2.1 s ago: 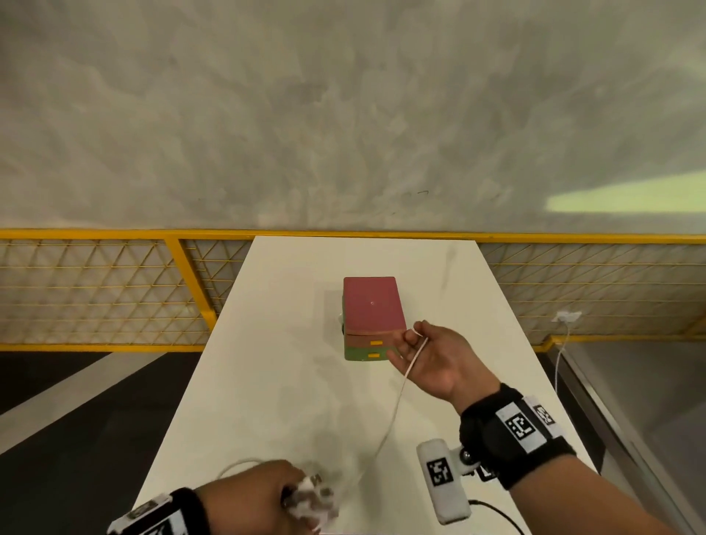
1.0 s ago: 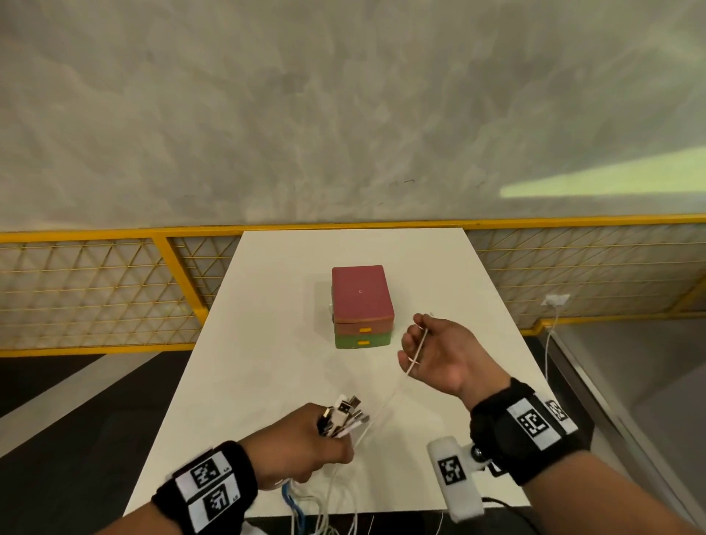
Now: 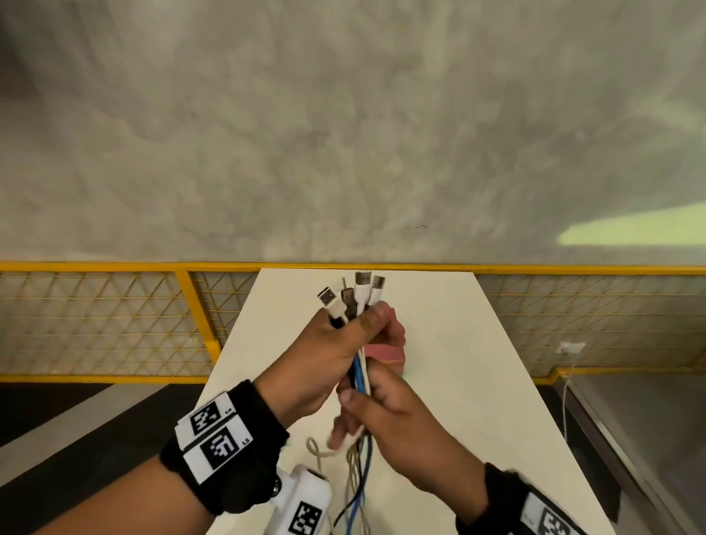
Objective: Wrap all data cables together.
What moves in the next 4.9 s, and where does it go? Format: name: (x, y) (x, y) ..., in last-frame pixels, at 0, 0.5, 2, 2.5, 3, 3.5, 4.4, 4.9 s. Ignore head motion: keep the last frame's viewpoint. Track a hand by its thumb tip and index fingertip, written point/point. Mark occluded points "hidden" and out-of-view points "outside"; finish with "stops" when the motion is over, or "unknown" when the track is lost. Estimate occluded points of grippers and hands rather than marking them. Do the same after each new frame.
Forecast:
bundle of white and blue data cables: (357, 370) (359, 371) (353, 379) (327, 398) (356, 413) (354, 373) (352, 417) (373, 396)
left hand: (387, 308)/(395, 332) (381, 301)/(414, 335) (368, 335)/(385, 333) (354, 332)/(384, 346) (379, 433)/(372, 442) (369, 333)/(383, 335) (373, 386)/(372, 418) (397, 408)/(402, 422)
right hand: (342, 397)/(339, 399) (352, 404)/(348, 410) (352, 398)/(338, 367) (356, 467)/(362, 474) (367, 416)/(379, 420) (356, 398)/(334, 352) (383, 434)/(385, 429) (384, 389)/(373, 394)

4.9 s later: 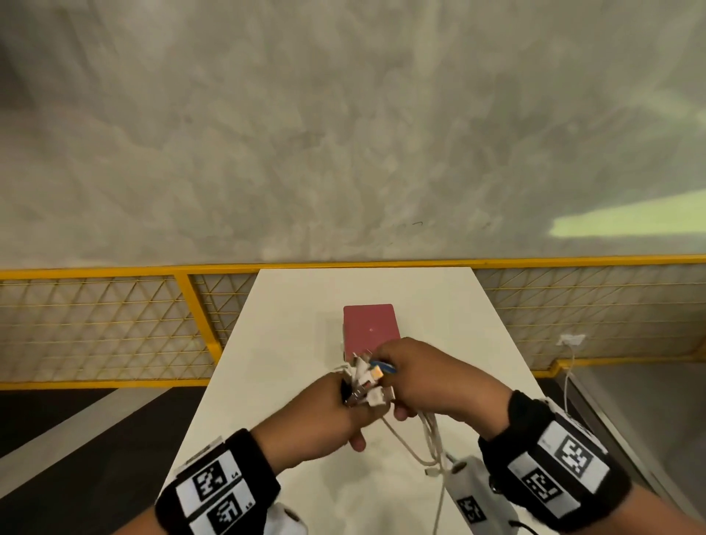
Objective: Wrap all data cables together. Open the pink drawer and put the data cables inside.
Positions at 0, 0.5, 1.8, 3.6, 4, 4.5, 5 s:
bundle of white and blue data cables: (370, 388) (355, 369) (370, 416) (359, 441) (342, 437) (294, 439) (290, 448)
left hand: (393, 399)/(398, 412) (360, 318)/(376, 324) (380, 393)/(390, 411) unknown
right hand: (381, 381)/(370, 387) (361, 394)/(333, 338) (384, 335)/(349, 392) (359, 376)/(377, 365) (330, 387)/(353, 384) (373, 364)/(369, 370) (379, 402)/(372, 406)

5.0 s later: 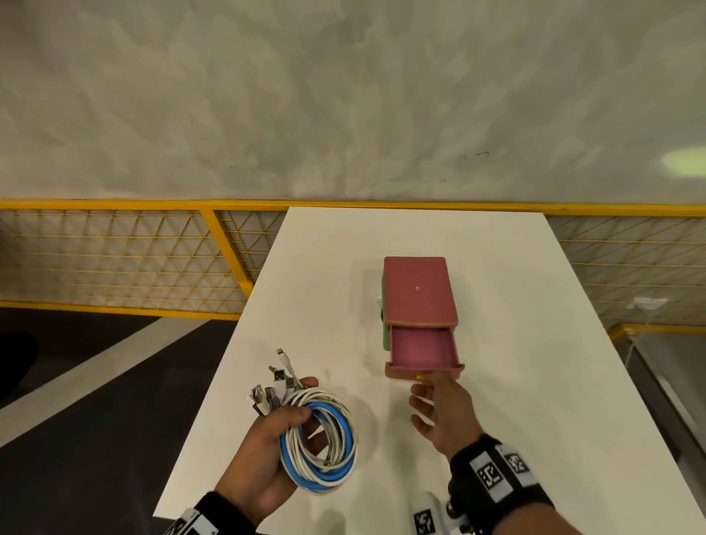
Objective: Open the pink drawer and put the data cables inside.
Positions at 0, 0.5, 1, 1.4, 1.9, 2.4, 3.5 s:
bundle of white and blue data cables: (317, 437) (350, 427) (436, 390) (434, 386) (429, 364) (425, 354) (427, 348)
pink drawer: (424, 355) (432, 369) (454, 336) stops
left hand: (311, 417)/(322, 388) (343, 406)/(355, 379) (441, 370)/(454, 373) (448, 365)/(431, 369) (438, 353)/(439, 336) (404, 398)/(415, 363) (420, 389)/(422, 350)
right hand: (424, 379)/(416, 380) (423, 397)/(414, 411) (447, 353)/(433, 356) (450, 370)/(434, 379) (449, 343)/(443, 357) (443, 332)/(441, 351) (429, 382)/(435, 356)

